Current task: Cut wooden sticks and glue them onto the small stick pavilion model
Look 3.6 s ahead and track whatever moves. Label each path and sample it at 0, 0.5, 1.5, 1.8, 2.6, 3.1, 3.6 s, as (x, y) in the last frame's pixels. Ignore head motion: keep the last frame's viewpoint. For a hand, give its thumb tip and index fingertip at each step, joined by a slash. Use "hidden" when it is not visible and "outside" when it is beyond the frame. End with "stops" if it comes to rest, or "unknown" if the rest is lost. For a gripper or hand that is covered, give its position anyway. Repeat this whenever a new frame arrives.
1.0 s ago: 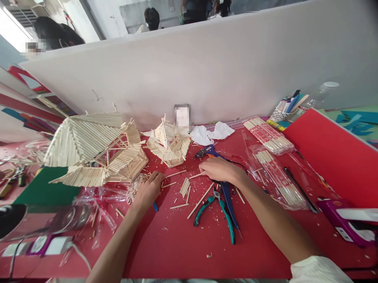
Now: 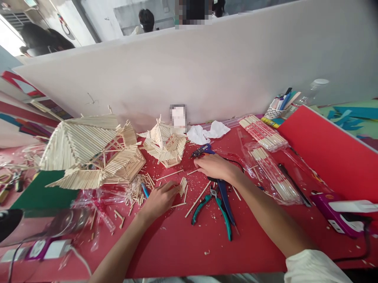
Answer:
short wooden stick: hidden hidden (172, 180) (169, 184) (171, 183) (166, 171) hidden
left hand: (172, 193)/(181, 189) (171, 190)/(177, 186) (165, 184)/(170, 184) (164, 186)/(167, 189) (168, 184)/(170, 184) (163, 173)/(163, 173) (167, 163)/(166, 162)
right hand: (200, 168)/(199, 168) (186, 177)/(183, 179) (179, 182)/(178, 176) (181, 181)/(184, 183) (179, 184)/(180, 182) (191, 171)/(192, 173) (209, 161)/(208, 163)

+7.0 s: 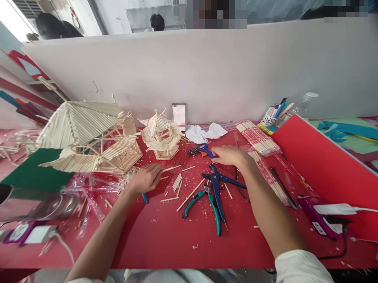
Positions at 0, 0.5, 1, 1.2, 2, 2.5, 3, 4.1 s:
large dark blue cutters: (216, 181) (216, 183) (215, 182) (215, 178) (203, 151) (210, 155) (195, 158) (178, 166)
left hand: (160, 173)/(163, 172) (167, 172)/(167, 172) (167, 171)/(166, 173) (168, 171)/(167, 171) (168, 171)/(166, 171) (168, 172)/(166, 171) (167, 170)/(164, 170) (167, 169)/(164, 160)
right hand: (213, 158)/(214, 155) (206, 179)/(215, 168) (209, 182)/(212, 172) (208, 174)/(213, 171) (199, 148)/(194, 149) (208, 153)/(199, 163) (197, 158)/(195, 167) (177, 168)/(185, 171)

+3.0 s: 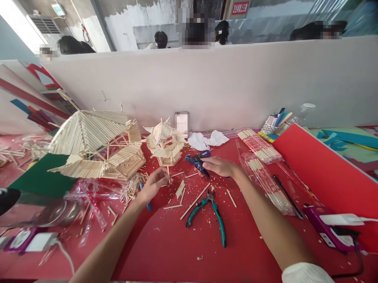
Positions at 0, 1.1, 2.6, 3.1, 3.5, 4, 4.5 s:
large dark blue cutters: (200, 165) (184, 173) (179, 175) (179, 175) (182, 179) (186, 175) (186, 176)
short wooden stick: (168, 174) (170, 176) (170, 178) (171, 179) (174, 180) (170, 180) (163, 178)
left hand: (171, 176)/(168, 177) (171, 175)/(168, 166) (171, 177)/(169, 165) (173, 179)/(170, 165) (179, 183)/(175, 167) (175, 180)/(172, 173) (169, 174)/(169, 176)
right hand: (201, 166)/(198, 174) (181, 175)/(189, 178) (177, 176)/(185, 180) (178, 177)/(184, 180) (180, 179)/(185, 184) (183, 177)/(194, 179) (183, 178)/(194, 183)

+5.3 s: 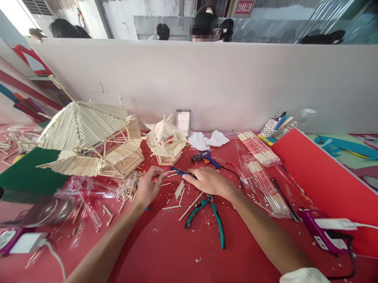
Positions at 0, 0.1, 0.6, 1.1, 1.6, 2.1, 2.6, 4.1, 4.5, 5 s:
short wooden stick: (168, 173) (168, 173) (167, 174) (166, 173) (165, 172) (163, 175) stops
left hand: (166, 173)/(164, 174) (167, 174)/(164, 174) (167, 176)/(170, 174) (168, 175)/(170, 175) (167, 173)/(168, 178) (168, 174)/(167, 181) (167, 174)/(165, 182) (166, 175)/(164, 183) (166, 175)/(164, 182) (167, 174)/(165, 180)

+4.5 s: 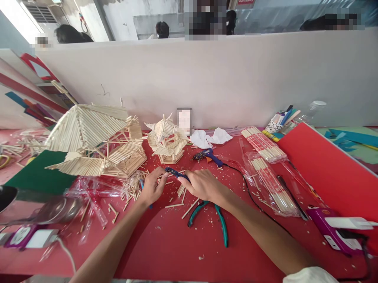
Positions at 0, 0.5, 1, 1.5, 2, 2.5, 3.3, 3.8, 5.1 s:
large dark blue cutters: (181, 175) (187, 174) (218, 159) (229, 162) (231, 166) stops
short wooden stick: (164, 175) (166, 174) (169, 172) (172, 174) (173, 174) (177, 176) (175, 177) (174, 176) (173, 168)
left hand: (168, 174)/(166, 181) (168, 173)/(167, 179) (168, 175)/(176, 171) (167, 177)/(177, 173) (168, 178)/(178, 174) (171, 181)/(177, 178) (173, 178)/(174, 176) (175, 179)/(174, 175) (168, 170)/(166, 170)
right hand: (179, 178)/(188, 181) (184, 176)/(196, 177) (218, 163)/(224, 160) (224, 163)/(229, 157) (227, 166)/(228, 158) (181, 180)/(181, 179) (181, 177)/(183, 178) (180, 177)/(181, 176) (180, 168)/(183, 171)

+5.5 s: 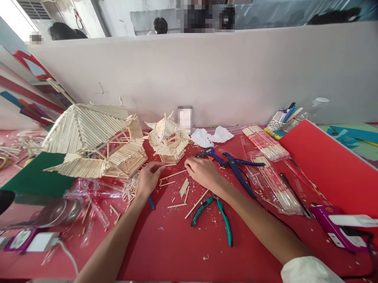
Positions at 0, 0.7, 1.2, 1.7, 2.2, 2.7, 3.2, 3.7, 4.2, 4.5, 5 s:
large dark blue cutters: (235, 165) (235, 165) (235, 165) (235, 165) (235, 165) (235, 165) (235, 165) (235, 165) (227, 161) (201, 171) (191, 170)
short wooden stick: (169, 165) (163, 163) (162, 162) (163, 162) (164, 163) (167, 170) (171, 171) (175, 170) (174, 169) stops
left hand: (164, 166)/(164, 166) (162, 161)/(164, 159) (161, 162)/(161, 157) (162, 162)/(164, 158) (163, 163)/(163, 159) (167, 172)/(172, 170) (169, 172)/(171, 172) stops
right hand: (187, 165)/(186, 168) (177, 175)/(165, 161) (175, 174)/(165, 157) (175, 173)/(164, 156) (176, 174)/(165, 157) (180, 185)/(171, 165) (187, 180)/(185, 162) (233, 175)/(237, 164) (226, 167)/(230, 166) (202, 174)/(208, 177) (193, 175)/(199, 177)

